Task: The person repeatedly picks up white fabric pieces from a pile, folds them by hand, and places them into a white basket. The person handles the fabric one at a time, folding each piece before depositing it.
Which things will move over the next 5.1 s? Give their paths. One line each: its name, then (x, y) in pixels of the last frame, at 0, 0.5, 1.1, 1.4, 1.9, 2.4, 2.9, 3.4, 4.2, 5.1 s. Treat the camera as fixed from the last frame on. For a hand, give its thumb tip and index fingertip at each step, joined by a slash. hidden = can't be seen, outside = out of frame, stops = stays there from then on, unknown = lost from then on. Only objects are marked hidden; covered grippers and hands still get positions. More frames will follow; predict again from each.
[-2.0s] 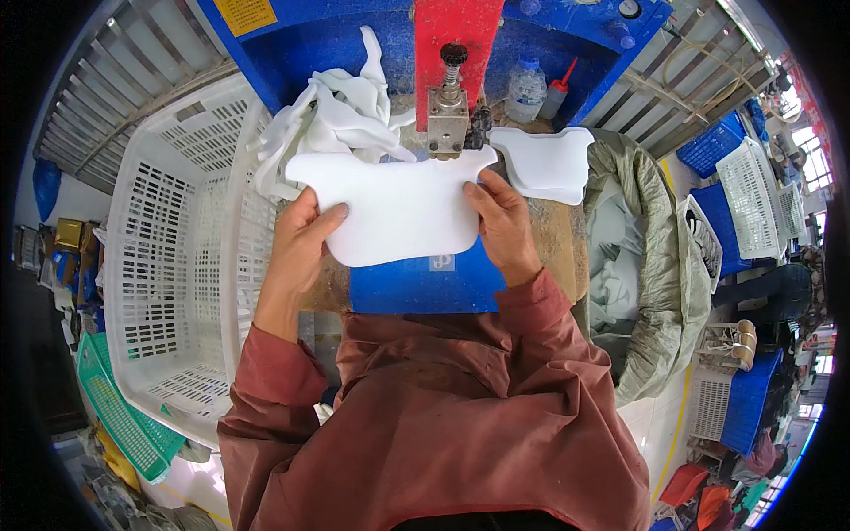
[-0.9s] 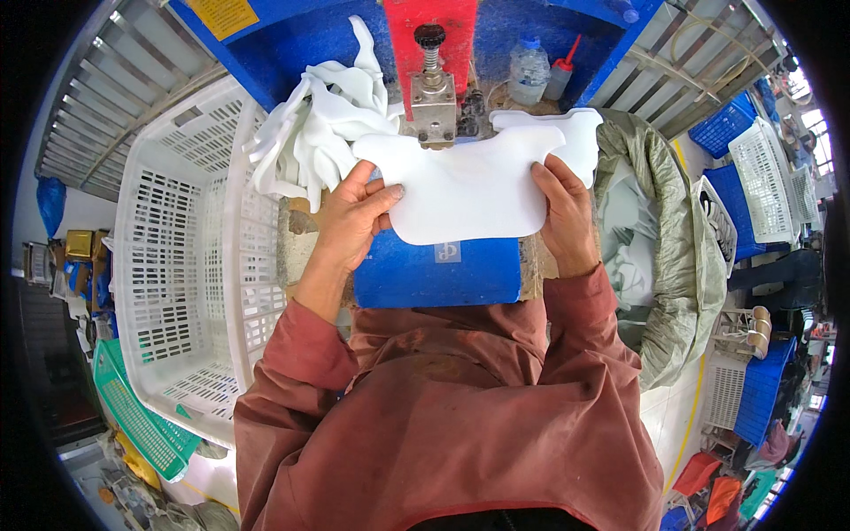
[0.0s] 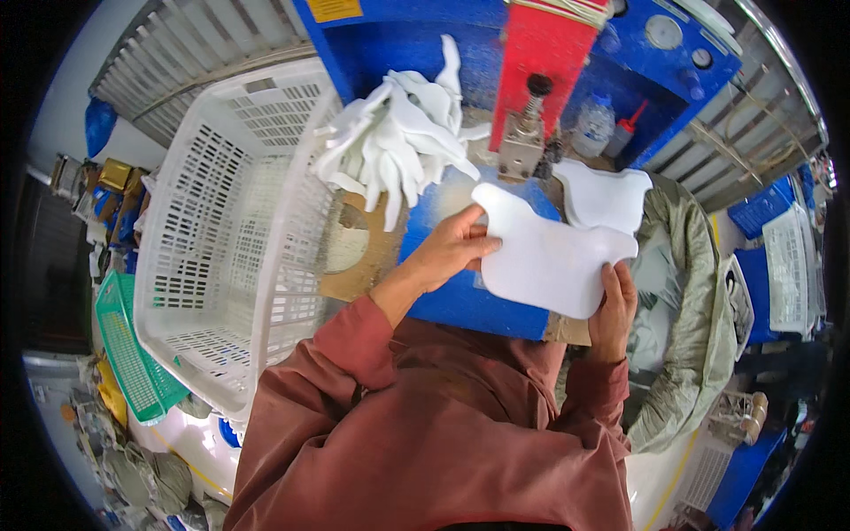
white shaped fabric panel: (547, 263) (492, 308) stops
curved white foam strip: hidden (357, 113) (360, 214) (437, 286) (483, 311) (478, 276) (476, 275) (476, 275) (498, 283) (499, 278)
left hand: (496, 242)/(500, 215) (340, 149)/(335, 127) (260, 200)/(271, 186) (363, 250)/(377, 242) (424, 279)/(434, 267) (431, 256)/(433, 247) (430, 255)/(430, 248) (434, 257)/(431, 253) (470, 273)/(473, 255) (475, 278)/(473, 266)
right hand: (607, 270)/(603, 255) (571, 294)/(571, 287) (456, 311)/(457, 264) (449, 316)/(441, 270) (483, 342)/(483, 293) (479, 306)/(477, 269) (477, 298)/(477, 265) (476, 295)/(477, 270) (528, 284)/(528, 275) (532, 268)/(532, 258)

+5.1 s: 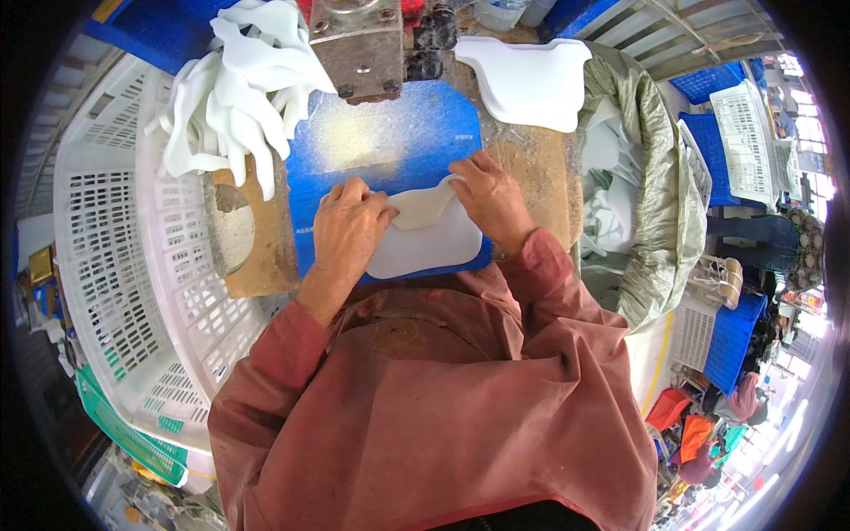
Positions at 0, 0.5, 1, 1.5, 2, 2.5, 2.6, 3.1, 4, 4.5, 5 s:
white shaped fabric panel: (425, 239) (425, 239) (425, 239) (425, 239) (425, 239) (425, 239) (425, 239) (425, 239) (419, 249) (390, 283) (393, 272)
curved white foam strip: (418, 207) (412, 203) (409, 204) (409, 204) (410, 206) (416, 208) (416, 208) (416, 208) (411, 221) (372, 283) (383, 275)
left hand: (390, 213)/(382, 201) (445, 206)/(438, 183) (441, 206)/(434, 192) (442, 207)/(433, 198) (417, 236)/(413, 210) (259, 175)/(287, 120) (223, 212)/(272, 143) (219, 241)/(288, 165) (225, 249)/(278, 188) (281, 332)/(253, 272) (296, 322)/(294, 292)
right hand: (457, 183)/(454, 170) (474, 184)/(478, 168) (489, 180)/(489, 176) (488, 177)/(490, 173) (515, 164)/(513, 157) (323, 170)/(305, 130) (401, 159)/(338, 136) (525, 171)/(506, 148) (478, 230)/(482, 208) (482, 275)/(483, 241) (464, 262)/(456, 231)

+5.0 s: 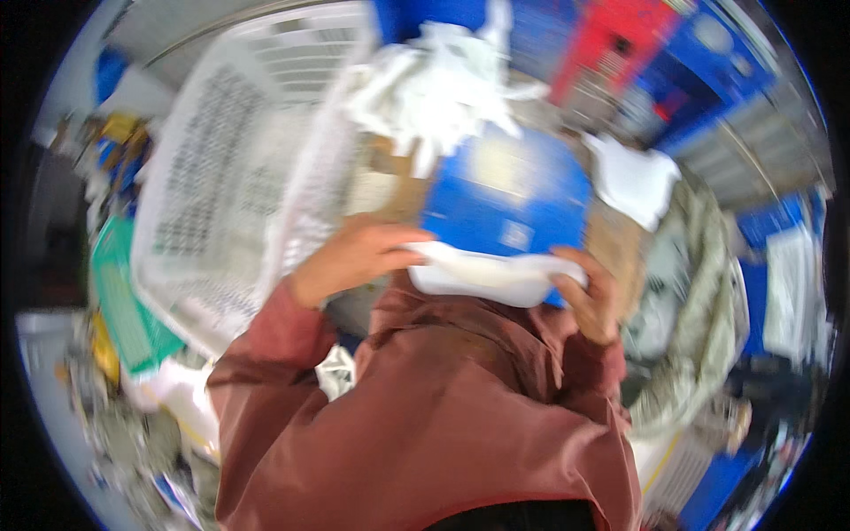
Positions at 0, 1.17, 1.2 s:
white shaped fabric panel: (486, 280) (268, 236) (268, 236)
left hand: (420, 261)/(429, 241) (257, 276)/(261, 266) (257, 269)/(262, 260)
right hand: (557, 277)/(559, 254) (612, 233)/(613, 218) (622, 229)/(627, 215)

